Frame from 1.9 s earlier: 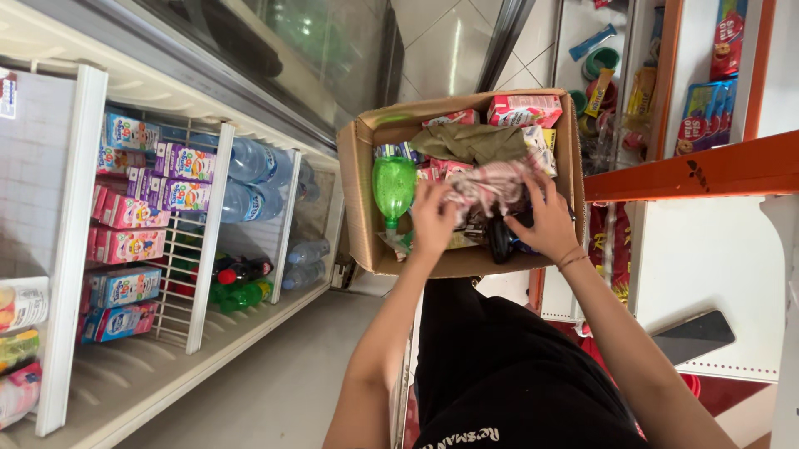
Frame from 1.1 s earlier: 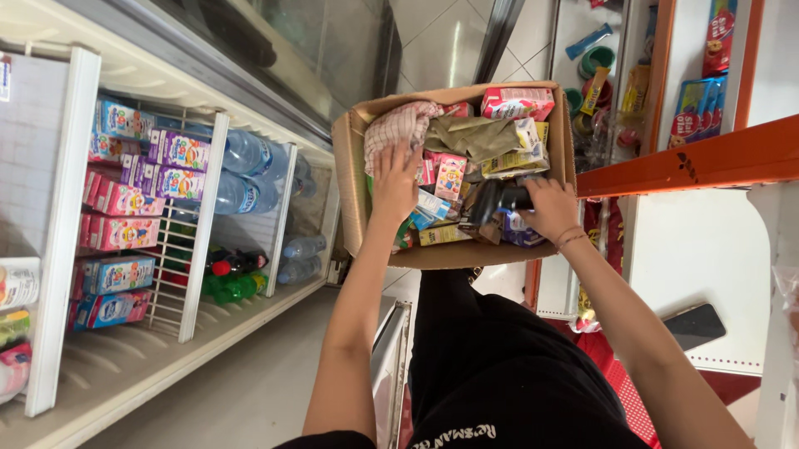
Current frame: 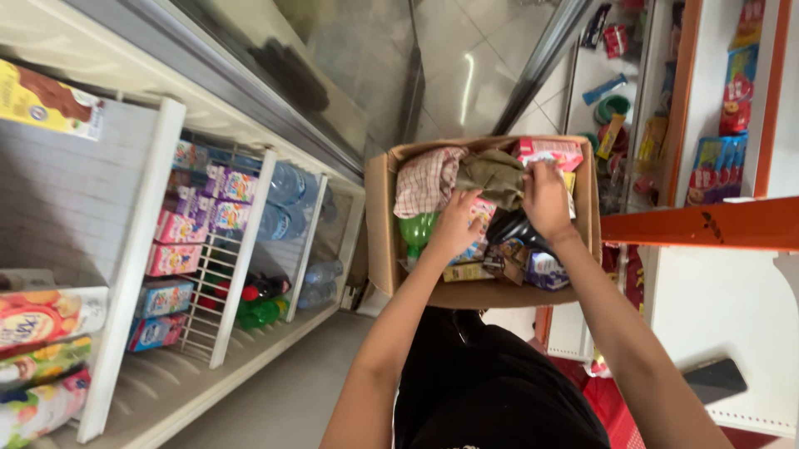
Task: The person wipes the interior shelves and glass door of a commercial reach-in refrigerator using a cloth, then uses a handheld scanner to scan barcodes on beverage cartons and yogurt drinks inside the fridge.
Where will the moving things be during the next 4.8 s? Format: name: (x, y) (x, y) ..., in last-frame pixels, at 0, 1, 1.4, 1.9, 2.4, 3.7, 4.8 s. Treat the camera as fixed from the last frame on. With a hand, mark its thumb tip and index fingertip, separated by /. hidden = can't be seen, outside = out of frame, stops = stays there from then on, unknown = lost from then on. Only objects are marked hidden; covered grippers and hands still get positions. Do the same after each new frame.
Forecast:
olive green cloth: (492, 176) (262, 363) outside outside outside outside hidden
left hand: (480, 222)/(480, 190) (257, 368)/(248, 326) outside outside outside outside unknown
right hand: (525, 179)/(528, 172) (281, 315)/(270, 305) outside outside outside outside outside

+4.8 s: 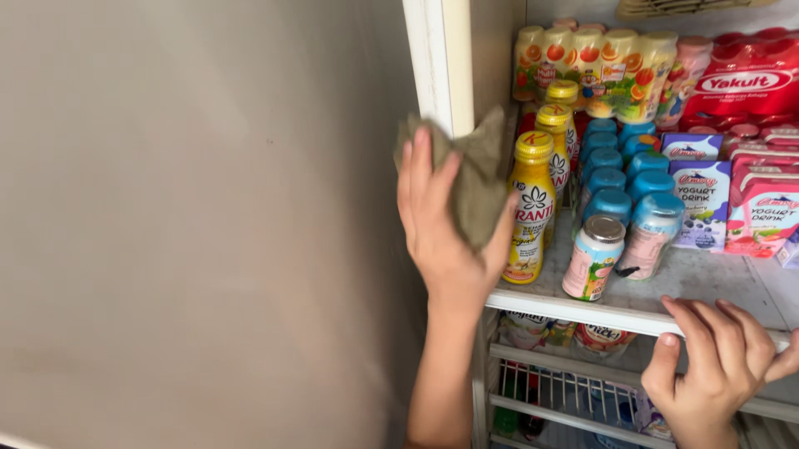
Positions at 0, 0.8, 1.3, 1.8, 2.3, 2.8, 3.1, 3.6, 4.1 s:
olive green cloth: (459, 177) (446, 178) (501, 274) (693, 274) (725, 258) outside (795, 242) outside outside
left hand: (508, 190)/(457, 150) (465, 208)/(449, 165) (535, 296)/(523, 272) (724, 284)/(739, 264) (771, 289)/(752, 224) outside outside outside outside
right hand: (669, 330)/(667, 311) (657, 304)/(661, 283) (692, 289)/(688, 268) outside outside outside outside outside outside

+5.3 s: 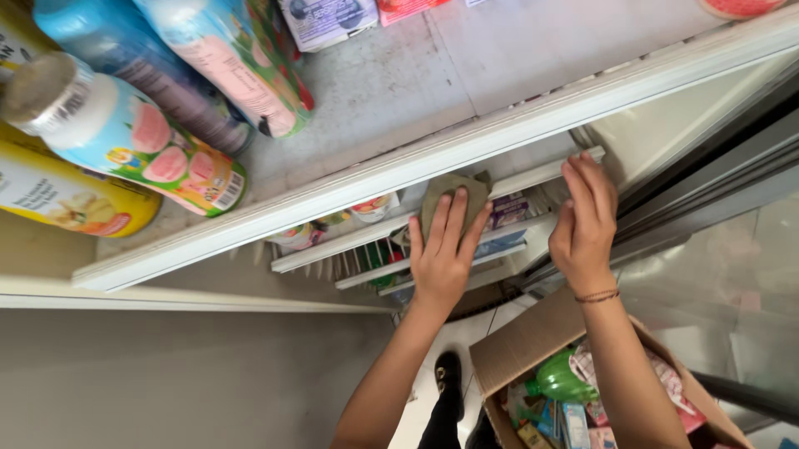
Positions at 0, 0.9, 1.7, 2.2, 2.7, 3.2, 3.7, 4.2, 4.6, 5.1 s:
olive green cloth: (452, 206) (219, 288) (110, 343) (133, 324) (326, 288) (404, 261) (423, 254) (398, 258) (355, 275) (485, 223)
left hand: (473, 228)/(488, 204) (446, 245)/(464, 215) (327, 273)/(293, 238) (319, 280)/(284, 240) (395, 275)/(368, 246) (454, 260)/(468, 236) (449, 267)/(459, 251) (411, 269)/(425, 249) (376, 295)/(380, 266) (491, 246)/(505, 231)
right hand: (575, 202)/(565, 166) (502, 211)/(508, 177) (434, 241)/(430, 205) (440, 241)/(433, 203) (466, 261)/(454, 239) (493, 257)/(479, 239) (487, 254)/(472, 240) (491, 250)/(483, 235) (505, 248)/(501, 234) (551, 245)/(551, 236)

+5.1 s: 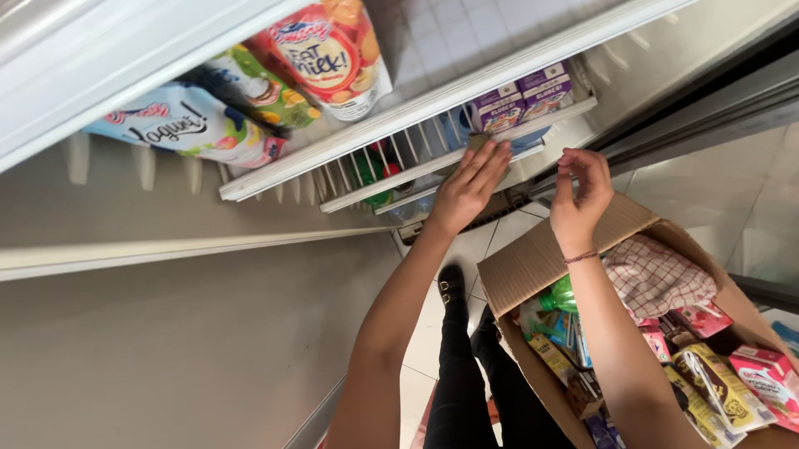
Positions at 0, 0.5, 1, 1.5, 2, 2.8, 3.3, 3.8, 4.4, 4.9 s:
red and white checkered cloth: (655, 277) (655, 277) (655, 277) (655, 277) (655, 277) (656, 258) (677, 312) (624, 312) (430, 174) (460, 158)
olive green cloth: (482, 150) (607, 74) (497, 148) (418, 200) (423, 232) (747, 394) outside outside hidden hidden
left hand: (490, 175)/(507, 155) (561, 156)/(583, 125) (453, 196)/(478, 164) (418, 200)/(427, 177) (411, 228)/(391, 196) (652, 286)/(672, 244) (663, 369)/(708, 367) (668, 380)/(640, 315) (459, 213)/(463, 184) (492, 163)/(496, 123)
right hand: (564, 169)/(564, 159) (580, 166)/(582, 151) (543, 181)/(540, 154) (494, 195)/(481, 166) (493, 202)/(495, 166) (655, 324)/(681, 314) (715, 311)/(680, 294) (661, 331)/(628, 308) (557, 214)/(584, 179) (536, 161)/(543, 141)

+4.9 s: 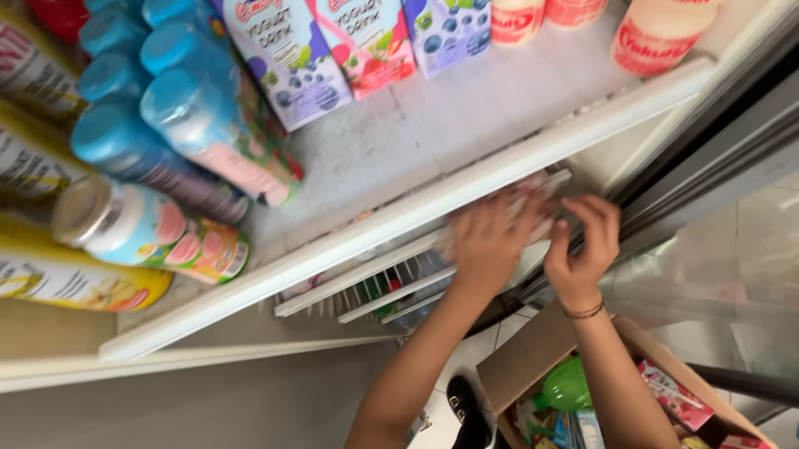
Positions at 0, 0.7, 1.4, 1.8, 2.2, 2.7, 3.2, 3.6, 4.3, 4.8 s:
red and white checkered cloth: (499, 218) (476, 188) (467, 227) (359, 279) (255, 334) (180, 395) (43, 433) outside (194, 423) (348, 376)
left hand: (530, 218)/(531, 189) (508, 205)/(509, 178) (492, 216)/(497, 202) (404, 265)/(400, 255) (309, 310)/(302, 292) (261, 348)/(231, 340) (206, 341)/(142, 343) (132, 383)/(31, 382) (308, 363)/(287, 372) (414, 356)/(407, 340)
right hand: (565, 214)/(569, 198) (567, 192)/(566, 174) (565, 223)/(560, 196) (446, 269)/(457, 220) (418, 276)/(405, 252) (417, 292)/(405, 268) (424, 305)/(416, 275) (420, 343)/(426, 322) (437, 311)/(431, 287) (513, 286)/(501, 272)

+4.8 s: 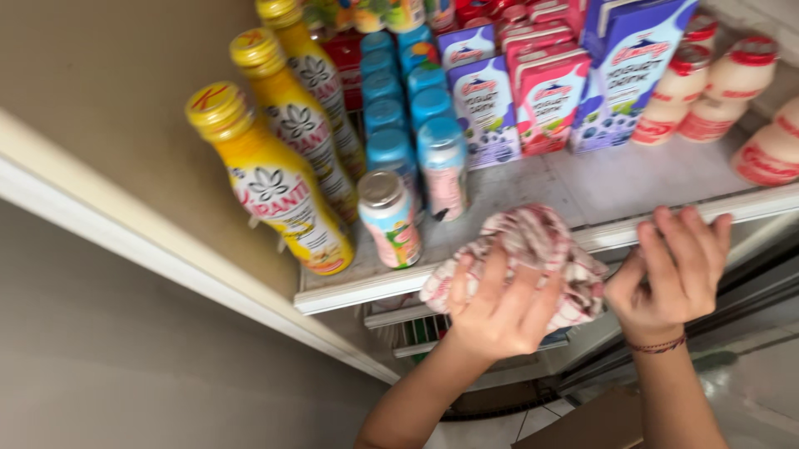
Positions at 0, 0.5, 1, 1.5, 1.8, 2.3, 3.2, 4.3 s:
red and white checkered cloth: (522, 268) (519, 234) (515, 227) (564, 241) (614, 224) (539, 239) (683, 208) (607, 276)
left hand: (553, 290)/(551, 270) (572, 232)/(546, 194) (563, 255)/(535, 193) (586, 258)/(600, 212) (651, 229)/(669, 185) (592, 251)/(574, 223) (713, 215)/(739, 180) (646, 288)/(649, 272)
right hand: (649, 243)/(642, 223) (693, 228)/(679, 199) (693, 257)/(683, 246) (649, 254)/(666, 256) (706, 283)/(711, 272) (754, 205)/(766, 159) (747, 244)/(761, 209) (672, 266)/(682, 235)

